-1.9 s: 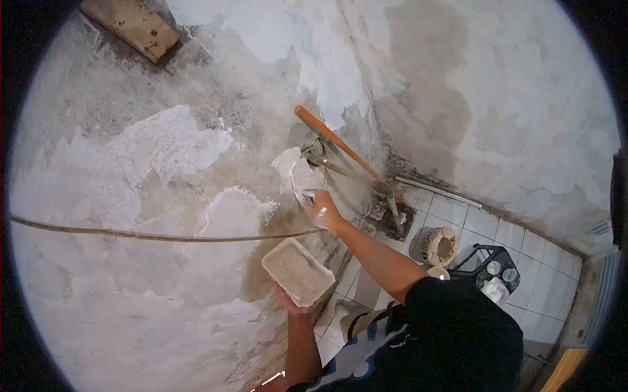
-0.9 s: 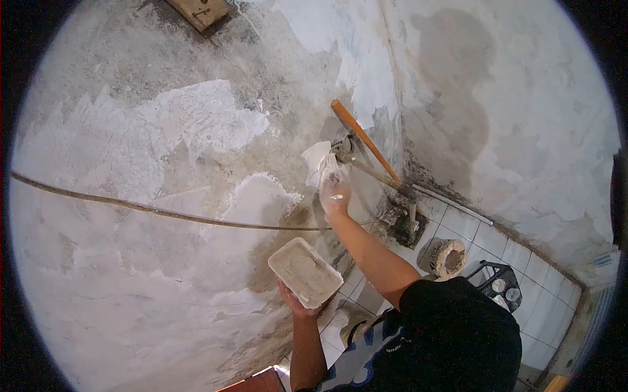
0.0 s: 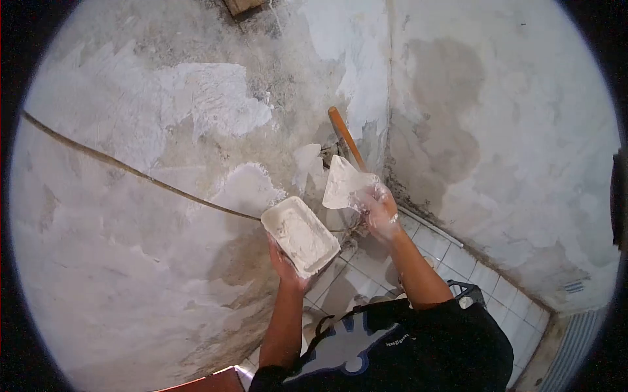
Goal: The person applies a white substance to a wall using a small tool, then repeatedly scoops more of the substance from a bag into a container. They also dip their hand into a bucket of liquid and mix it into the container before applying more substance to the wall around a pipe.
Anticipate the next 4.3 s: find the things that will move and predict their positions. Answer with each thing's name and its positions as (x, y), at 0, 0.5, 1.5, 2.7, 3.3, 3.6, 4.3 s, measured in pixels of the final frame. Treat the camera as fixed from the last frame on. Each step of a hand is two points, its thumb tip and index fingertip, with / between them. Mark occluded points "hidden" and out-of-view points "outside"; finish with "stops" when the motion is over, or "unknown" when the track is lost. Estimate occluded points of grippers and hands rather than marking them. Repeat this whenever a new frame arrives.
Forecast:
rectangular plastic tub of putty: (300, 236) (328, 226) (317, 231) (325, 184) (371, 136) (377, 129) (361, 138)
putty-covered scraper: (345, 183) (359, 202) (347, 213) (344, 139) (384, 99) (386, 93) (388, 107)
long tool with orange wooden handle: (350, 145) (350, 145) (350, 145) (371, 159) (399, 124) (399, 119) (397, 119)
left hand: (269, 236)/(289, 219) (298, 221)/(317, 205) (286, 226)/(307, 209) (294, 183)/(314, 169) (346, 130)/(360, 122) (354, 122)/(367, 116) (334, 135)/(346, 124)
right hand: (359, 194)/(356, 183) (374, 219)/(374, 206) (359, 231)/(354, 222) (354, 134)/(340, 122) (393, 94)/(388, 79) (394, 88)/(391, 79) (401, 100)/(394, 89)

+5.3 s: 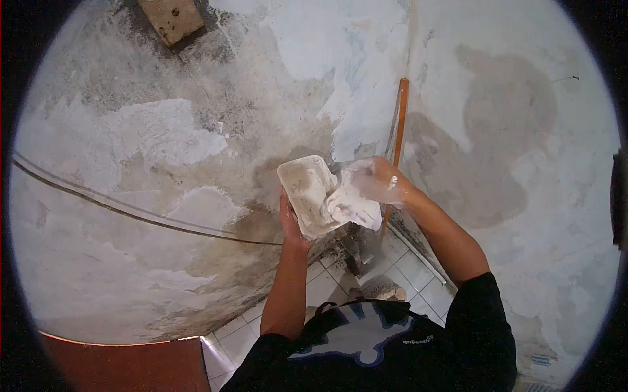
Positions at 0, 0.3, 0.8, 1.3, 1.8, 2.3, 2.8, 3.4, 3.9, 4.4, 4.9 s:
rectangular plastic tub of putty: (310, 196) (314, 201) (307, 210) (298, 216) (303, 214) (305, 218) (314, 223) (312, 216) (318, 212) (300, 223) (290, 232)
putty-covered scraper: (353, 204) (337, 191) (316, 200) (305, 211) (307, 210) (306, 211) (321, 205) (331, 206) (332, 202) (353, 170) (331, 183)
left hand: (284, 188)/(305, 174) (283, 193)/(305, 178) (277, 201)/(296, 187) (270, 211)/(290, 198) (276, 206)/(300, 193) (277, 208)/(298, 195) (285, 219)/(304, 205) (288, 214)/(306, 200) (291, 206)/(311, 192) (276, 223)/(294, 208) (267, 233)/(282, 219)
right hand: (355, 183)/(357, 188) (354, 177)/(353, 172) (322, 211)/(321, 201) (325, 216)/(311, 203) (329, 229)/(322, 219) (323, 220)/(319, 212) (351, 217)/(346, 206) (353, 216)/(352, 208) (355, 215)/(353, 208) (369, 178)/(367, 168) (339, 188)/(342, 186)

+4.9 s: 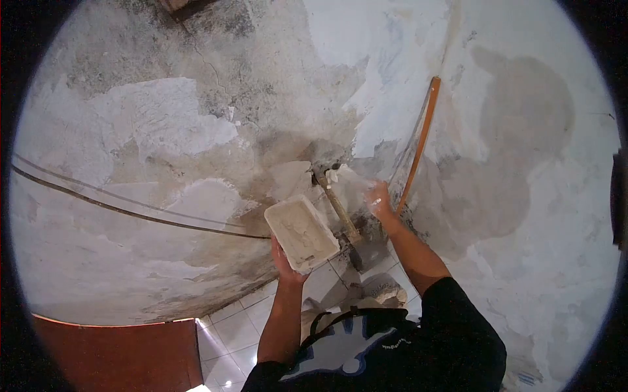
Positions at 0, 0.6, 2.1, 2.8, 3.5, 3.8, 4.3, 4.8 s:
rectangular plastic tub of putty: (301, 233) (300, 232) (301, 234) (298, 226) (299, 201) (302, 202) (315, 205) (323, 211)
putty-covered scraper: (348, 180) (347, 172) (351, 159) (356, 175) (308, 215) (310, 198) (317, 191) (331, 184)
left hand: (276, 232)/(293, 217) (272, 231)/(290, 217) (275, 232)/(292, 218) (267, 227)/(285, 208) (274, 210)/(291, 191) (278, 210)/(294, 191) (297, 213)/(308, 199) (292, 216)/(310, 198)
right hand: (356, 187)/(359, 185) (351, 189)/(359, 175) (367, 158)/(371, 154) (361, 181)/(363, 178) (316, 230)/(320, 222) (324, 219)/(321, 209) (329, 207)/(330, 202) (342, 189)/(340, 179)

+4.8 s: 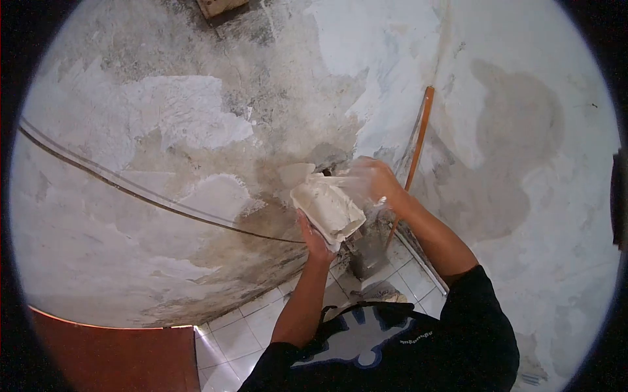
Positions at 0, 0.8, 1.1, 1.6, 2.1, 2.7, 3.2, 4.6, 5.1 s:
rectangular plastic tub of putty: (328, 209) (315, 222) (310, 227) (313, 234) (303, 235) (304, 237) (305, 238) (295, 238) (289, 242)
putty-covered scraper: (336, 181) (346, 176) (342, 172) (351, 187) (341, 172) (365, 164) (342, 187) (343, 172) (355, 176)
right hand: (346, 185)/(344, 177) (353, 180)/(356, 171) (355, 173)/(355, 164) (365, 195)/(366, 187) (352, 179)/(346, 168) (375, 174)/(376, 166) (342, 189)/(346, 183) (351, 176)/(351, 167) (366, 184)/(367, 179)

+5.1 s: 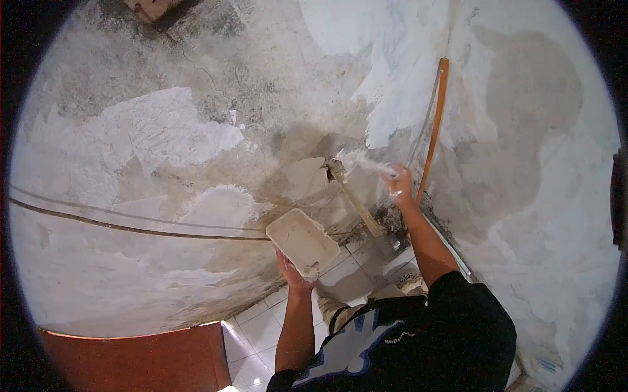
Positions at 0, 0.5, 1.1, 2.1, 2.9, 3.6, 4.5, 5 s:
rectangular plastic tub of putty: (303, 244) (314, 239) (311, 238) (319, 231) (322, 219) (324, 205) (352, 201) (353, 193)
putty-covered scraper: (370, 165) (356, 166) (388, 145) (379, 152) (363, 135) (342, 168) (363, 160) (400, 195)
left hand: (276, 248)/(291, 232) (288, 239)/(305, 223) (285, 242)/(302, 227) (294, 233)/(309, 219) unknown
right hand: (382, 172)/(384, 166) (365, 167)/(367, 160) (399, 154)/(400, 147) (394, 154)/(393, 145) (384, 135)/(378, 128) (352, 173)/(349, 161) (364, 163)/(370, 152) (388, 183)/(384, 171)

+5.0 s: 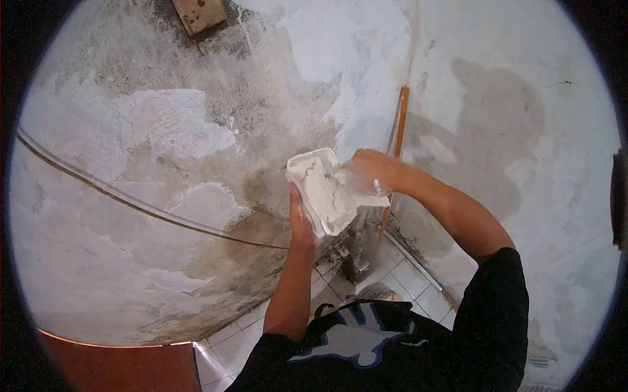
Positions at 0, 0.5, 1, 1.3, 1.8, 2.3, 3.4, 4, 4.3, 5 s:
rectangular plastic tub of putty: (322, 191) (313, 180) (317, 180) (308, 196) (258, 222) (244, 230) (241, 224) (232, 227) (237, 225) (239, 223)
putty-covered scraper: (361, 194) (351, 216) (341, 226) (336, 216) (321, 195) (309, 184) (314, 194) (305, 189) (296, 187) (311, 189)
left hand: (291, 185)/(315, 171) (286, 183)/(303, 164) (288, 185)/(303, 168) (286, 202)/(291, 182) (231, 231)/(240, 213) (217, 235)/(228, 220) (212, 223)/(229, 211) (202, 226)/(222, 212) (208, 224)/(226, 210) (210, 225)/(226, 209)
right hand: (351, 184)/(348, 175) (347, 195)/(347, 190) (346, 212)/(339, 208) (350, 201)/(342, 193) (328, 200)/(325, 195) (304, 187)/(310, 189) (322, 190)/(331, 199) (302, 185)/(306, 179) (301, 184)/(304, 175) (307, 181)/(313, 177)

